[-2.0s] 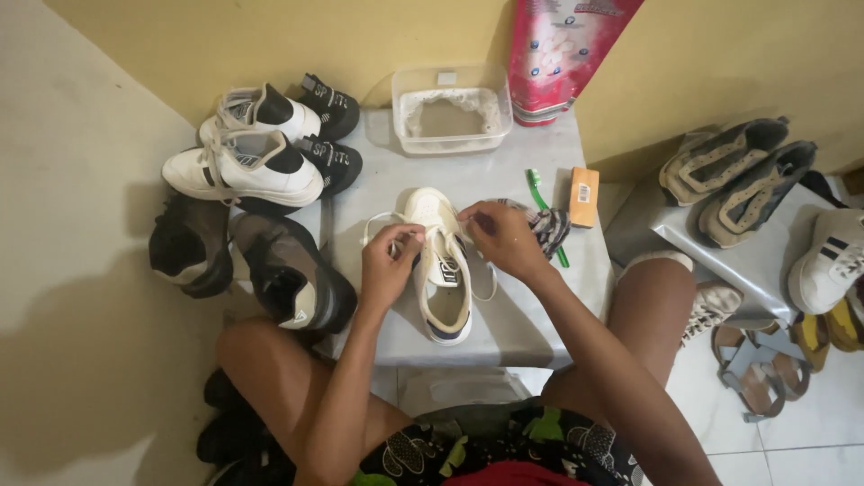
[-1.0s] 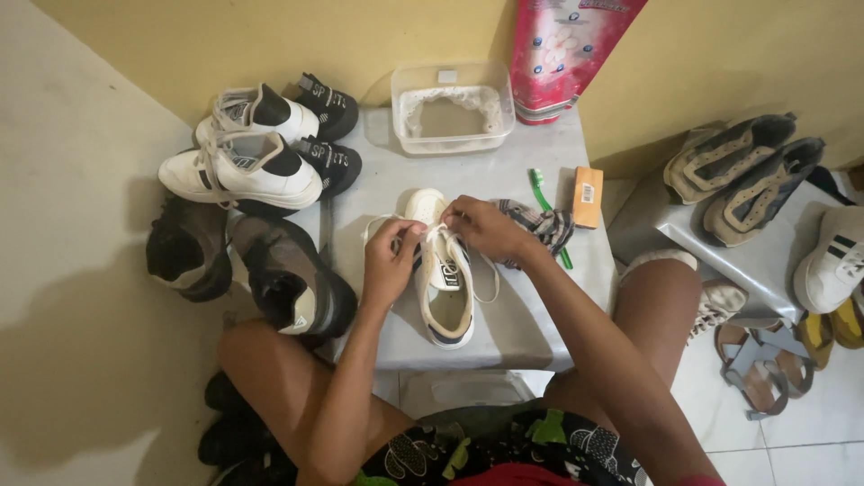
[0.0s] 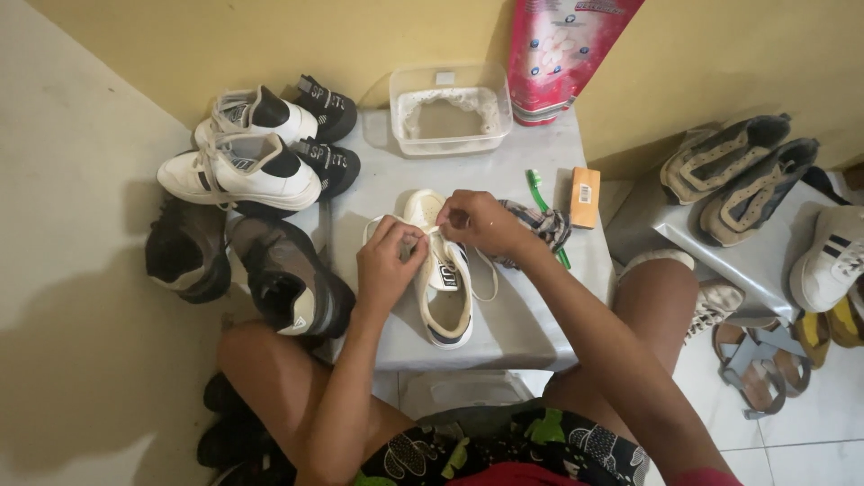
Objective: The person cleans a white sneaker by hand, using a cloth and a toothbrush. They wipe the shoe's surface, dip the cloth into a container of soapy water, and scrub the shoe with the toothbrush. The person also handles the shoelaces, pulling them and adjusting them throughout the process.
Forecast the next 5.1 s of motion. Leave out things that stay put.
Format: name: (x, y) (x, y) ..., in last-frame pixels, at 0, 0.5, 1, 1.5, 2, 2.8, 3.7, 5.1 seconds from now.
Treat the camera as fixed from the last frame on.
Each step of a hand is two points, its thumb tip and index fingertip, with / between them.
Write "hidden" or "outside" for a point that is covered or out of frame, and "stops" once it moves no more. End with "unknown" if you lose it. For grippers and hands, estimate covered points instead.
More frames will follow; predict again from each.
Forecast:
right hand: (441, 231)/(443, 223) (449, 227)/(444, 225) (443, 236)/(440, 228) (441, 230)/(439, 225) (473, 261)/(462, 241) (455, 235)/(447, 222) (451, 223)/(449, 224) (449, 249)/(455, 248)

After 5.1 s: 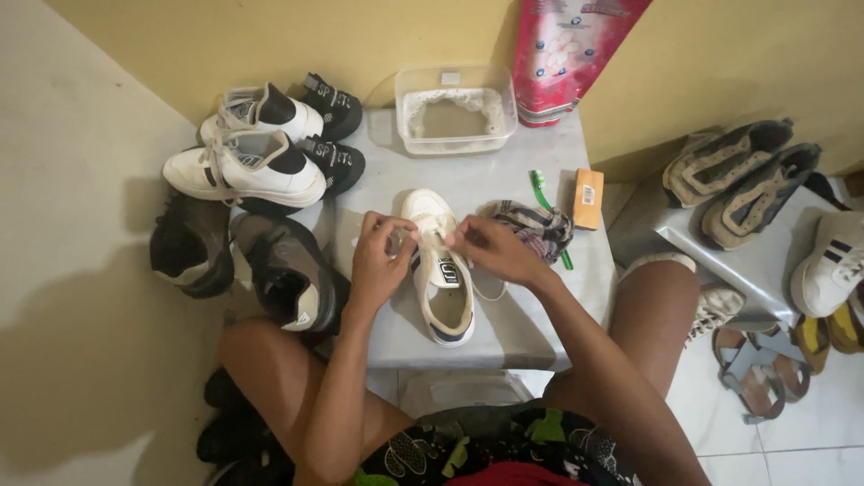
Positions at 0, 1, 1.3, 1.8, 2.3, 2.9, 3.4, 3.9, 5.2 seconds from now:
white sneaker with navy stripes: (441, 267) (448, 266) (449, 268) (454, 263) (454, 263) (454, 263) (454, 263) (455, 262) (464, 264)
white shoelace: (435, 234) (455, 240) (457, 243) (461, 235) (459, 237) (468, 228) (464, 234) (460, 235) (472, 235)
left hand: (414, 235)/(415, 230) (431, 261)/(421, 252) (431, 261)/(422, 253) (405, 247)/(409, 238) (411, 237)/(418, 234) (469, 230)/(470, 216) (462, 232)/(463, 224) (456, 238)/(459, 232) (474, 233)/(456, 232)
right hand: (452, 248)/(458, 246) (510, 272)/(517, 280) (515, 276)/(519, 282) (516, 281)/(513, 281) (505, 261)/(499, 254) (472, 232)/(474, 230) (474, 245)/(475, 238) (464, 271)/(476, 245) (496, 256)/(487, 243)

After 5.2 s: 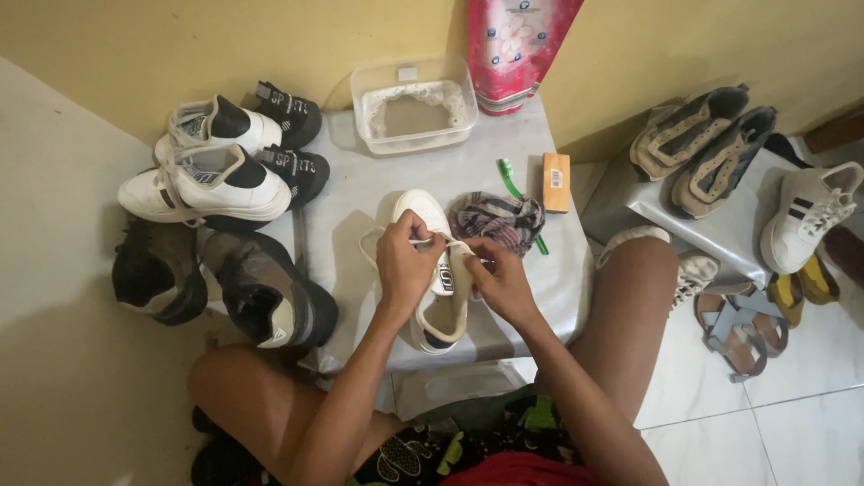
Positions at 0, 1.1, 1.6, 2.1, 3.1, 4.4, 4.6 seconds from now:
left hand: (442, 239)/(424, 240) (444, 245)/(438, 226) (431, 243)/(423, 237) (430, 246)/(424, 228) (417, 258)/(398, 221) (407, 232)/(408, 238) (416, 243)/(418, 233)
right hand: (468, 260)/(459, 247) (468, 261)/(459, 253) (454, 260)/(449, 250) (441, 242)/(440, 240) outside/(802, 223) (443, 250)/(440, 241) (442, 248)/(444, 241)

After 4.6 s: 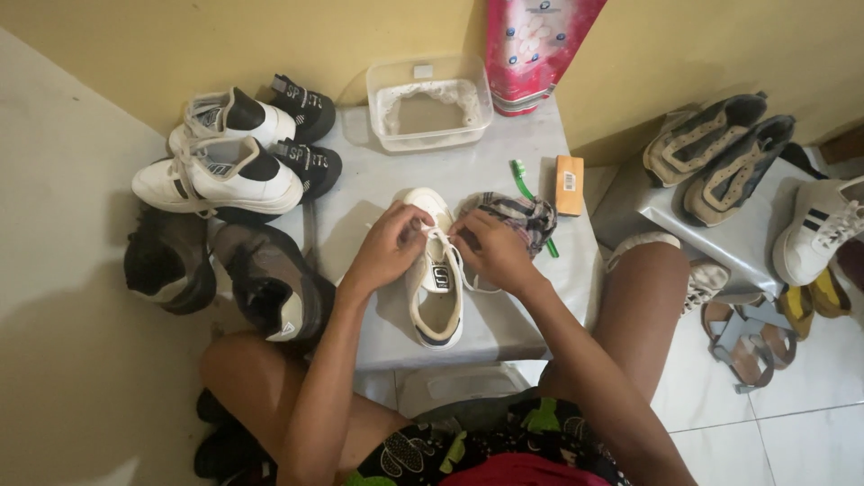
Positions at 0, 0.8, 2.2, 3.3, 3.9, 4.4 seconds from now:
right hand: (453, 242)/(454, 235) (458, 242)/(455, 236) (452, 241)/(450, 235) (443, 261)/(460, 245) (461, 249)/(455, 240) (462, 237)/(456, 233)

